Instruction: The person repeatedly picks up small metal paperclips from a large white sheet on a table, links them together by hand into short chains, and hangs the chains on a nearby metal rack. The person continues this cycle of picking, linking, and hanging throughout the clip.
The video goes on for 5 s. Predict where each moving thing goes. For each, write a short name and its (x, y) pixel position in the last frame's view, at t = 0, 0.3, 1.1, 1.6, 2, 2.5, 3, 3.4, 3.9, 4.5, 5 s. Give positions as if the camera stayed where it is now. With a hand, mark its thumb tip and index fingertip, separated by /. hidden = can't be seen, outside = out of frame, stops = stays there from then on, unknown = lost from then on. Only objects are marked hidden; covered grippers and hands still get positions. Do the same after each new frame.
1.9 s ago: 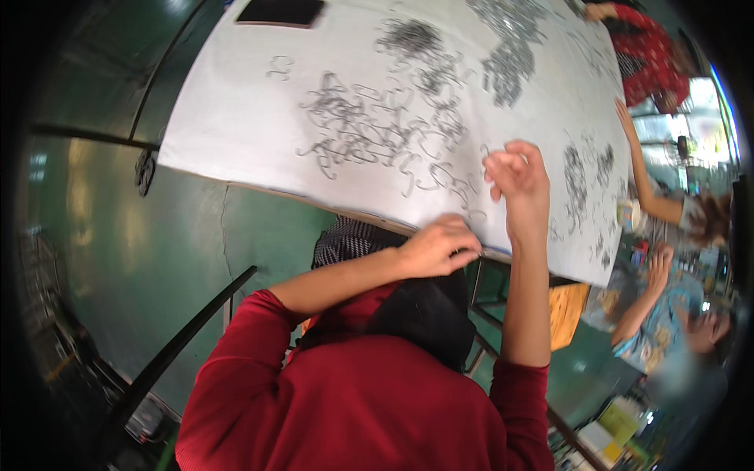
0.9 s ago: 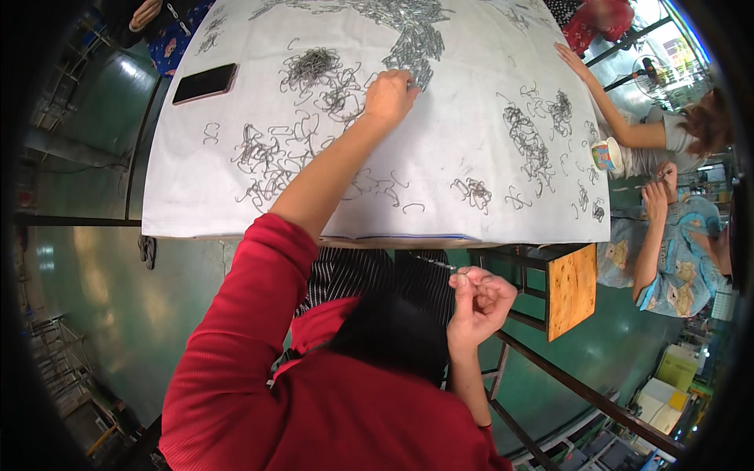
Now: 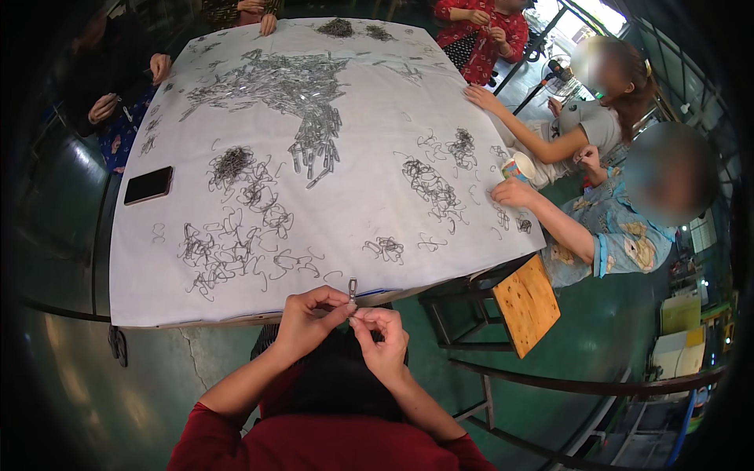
long chain of metal clips and hooks: (352, 309) (350, 304) (351, 298) (351, 295) (354, 296) (362, 302) (359, 303) (351, 285) (348, 295) (361, 299) (361, 296)
left hand: (347, 308)/(346, 304) (346, 306)/(345, 299) (349, 308)/(345, 302) (347, 304)/(343, 300) (351, 306)/(346, 299) (315, 213)/(314, 204) (308, 187)/(309, 184) (350, 276)/(351, 268) (344, 285)/(341, 280) (355, 306)/(355, 300) (355, 305)/(356, 295)
right hand: (354, 321)/(367, 316) (353, 312)/(366, 307) (225, 235)/(222, 232) (267, 232)/(269, 227) (365, 292)/(368, 292) (374, 305)/(383, 301) (365, 304)/(371, 301) (353, 297)/(360, 292) (355, 300)/(360, 297) (260, 242)/(261, 235) (229, 240)/(228, 235)

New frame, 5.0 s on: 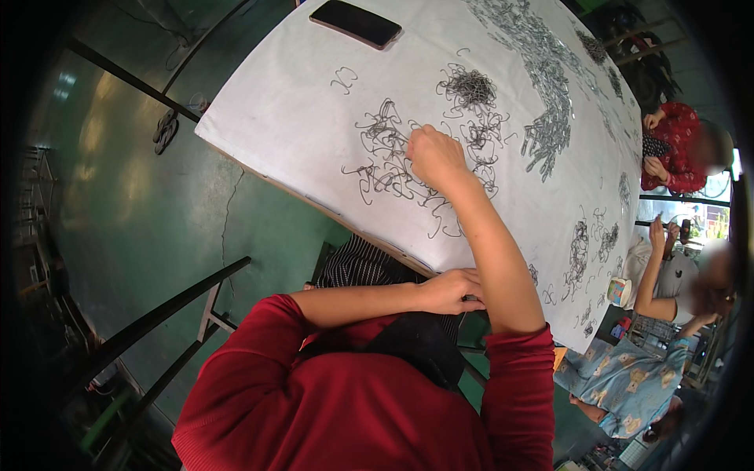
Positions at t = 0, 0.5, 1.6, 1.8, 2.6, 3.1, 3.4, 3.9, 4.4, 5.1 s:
long chain of metal clips and hooks: (483, 299) (485, 298) (482, 317) (478, 317) (492, 309) (492, 316) (482, 324) (483, 327) (485, 318) (538, 347)
left hand: (480, 309)/(488, 303) (481, 305)/(484, 301) (515, 139)/(510, 128) (504, 124)/(502, 116) (511, 323)/(514, 315) (494, 324)/(499, 317) (479, 326)/(482, 319) (477, 328)/(482, 322) (492, 328)/(498, 323) (523, 339)/(537, 336)
right hand: (415, 153)/(416, 147) (508, 222)/(508, 218) (511, 339)/(520, 342) (507, 340)/(515, 342) (494, 327)/(504, 330) (501, 318)/(508, 314) (472, 228)/(475, 224) (461, 201)/(461, 200) (531, 338)/(538, 335) (565, 377)/(567, 377)

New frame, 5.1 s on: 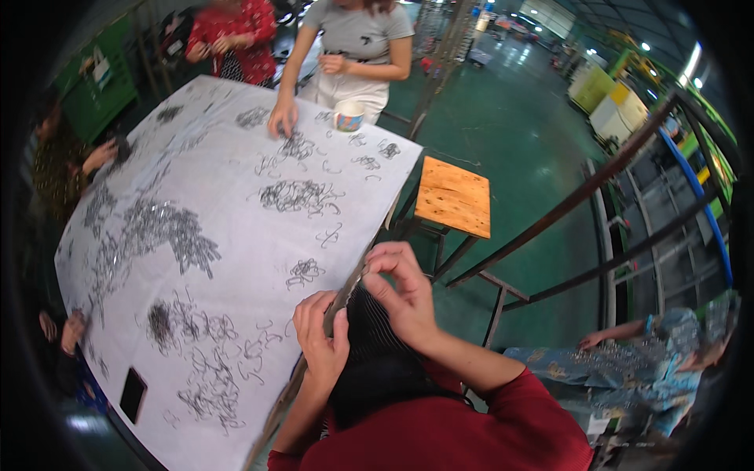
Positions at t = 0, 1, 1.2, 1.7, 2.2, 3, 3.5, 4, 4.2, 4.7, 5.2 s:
long chain of metal clips and hooks: (359, 278) (618, 357) (674, 365) (651, 425) (669, 420) (692, 401) (676, 405) (663, 414) (663, 414) (663, 414) hidden
left hand: (339, 311)/(334, 297) (362, 305)/(370, 285) (339, 304)/(351, 287) (333, 303)/(346, 291) (334, 302)/(348, 295) (331, 297)/(343, 293) (327, 295)/(341, 291) (328, 299)/(344, 295) (323, 297)/(340, 292) (331, 301)/(345, 297) (344, 304)/(356, 297)

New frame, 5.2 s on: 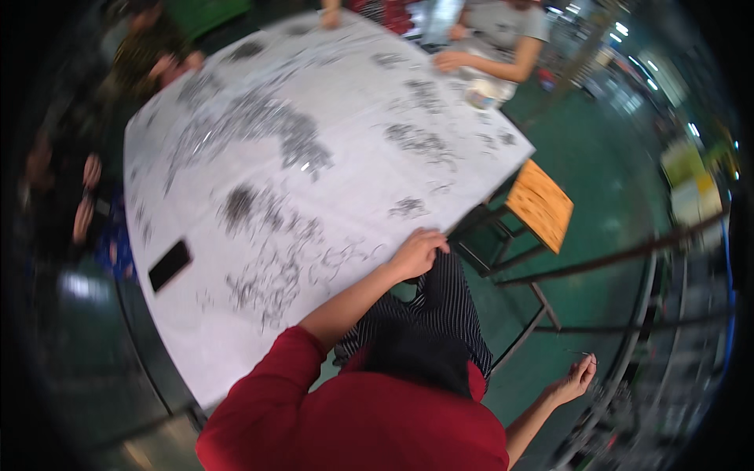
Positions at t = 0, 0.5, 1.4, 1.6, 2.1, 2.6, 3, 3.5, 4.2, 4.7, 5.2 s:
short chain of metal clips and hooks: (582, 353) (464, 154) (364, 175) (370, 200) (335, 247) (240, 273) (228, 283) (228, 278) (306, 215) (369, 153) (328, 170)
left hand: (429, 251)/(443, 249) (256, 220)/(250, 209) (317, 181)/(311, 181) (319, 199)/(311, 197) (324, 243)/(320, 242) (248, 276)/(243, 278) (233, 286)/(229, 289) (233, 281)/(228, 281) (309, 226)/(302, 221) (309, 170)/(301, 167) (308, 154)/(304, 156)
right hand: (589, 361)/(589, 356) (482, 141)/(477, 142) (365, 179)/(365, 171) (372, 204)/(371, 199) (343, 253)/(346, 250) (295, 229)/(289, 222) (307, 218)/(302, 215) (290, 219)/(289, 216) (305, 201)/(309, 188) (382, 150)/(396, 132) (333, 162)/(341, 149)

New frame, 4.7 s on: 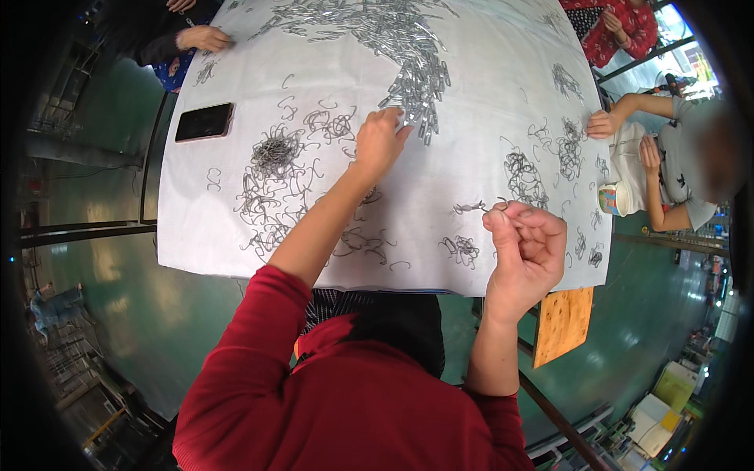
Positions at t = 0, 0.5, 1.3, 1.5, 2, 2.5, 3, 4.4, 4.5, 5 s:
short chain of metal clips and hooks: (474, 207) (413, 184) (290, 154) (268, 152) (314, 150) (422, 153) (477, 179) (321, 185) (316, 189) (291, 140)
left hand: (406, 126)/(400, 117) (408, 139)/(402, 135) (290, 138)/(289, 129) (267, 138)/(263, 128) (313, 166)/(305, 158) (393, 108)/(391, 99) (404, 123)/(399, 115) (323, 147)/(344, 98) (317, 136)/(338, 84) (274, 93)/(278, 78)
right hand: (489, 217)/(521, 216) (427, 180)/(449, 174) (355, 160)/(356, 161) (370, 170)/(370, 172) (346, 148)/(369, 118) (481, 128)/(536, 116) (525, 162)/(568, 153) (330, 149)/(375, 105) (328, 154)/(373, 110) (305, 137)/(344, 115)

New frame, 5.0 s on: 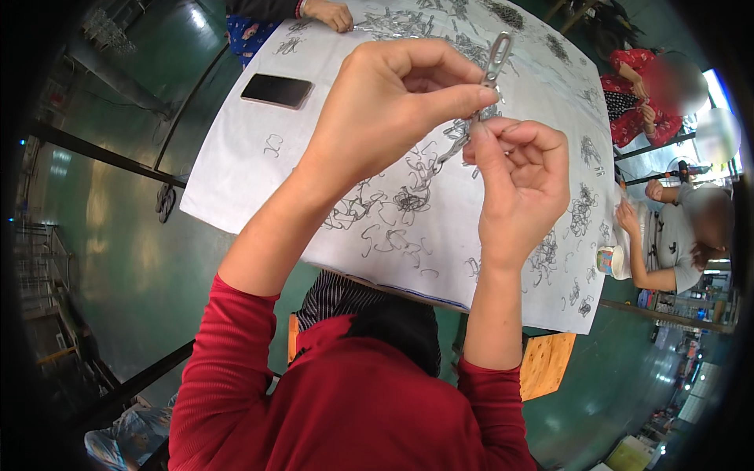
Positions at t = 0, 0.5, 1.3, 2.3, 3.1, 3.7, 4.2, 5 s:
short chain of metal clips and hooks: (469, 130) (376, 68) (290, 84) (444, 91) (593, 349) (521, 387) (467, 348) (435, 324)
left hand: (485, 97)/(478, 88) (346, 38)/(347, 24) (223, 60)/(232, 43) (435, 111)/(421, 93) (465, 157)/(463, 152) (486, 247)/(482, 242) (465, 343)/(470, 337) (426, 326)/(427, 320)
right hand: (476, 132)/(506, 130) (420, 131)/(421, 132) (410, 151)/(412, 147) (524, 58)/(541, 29) (682, 388)/(703, 360) (538, 409)/(556, 422) (460, 351)/(471, 367) (427, 167)/(429, 167)

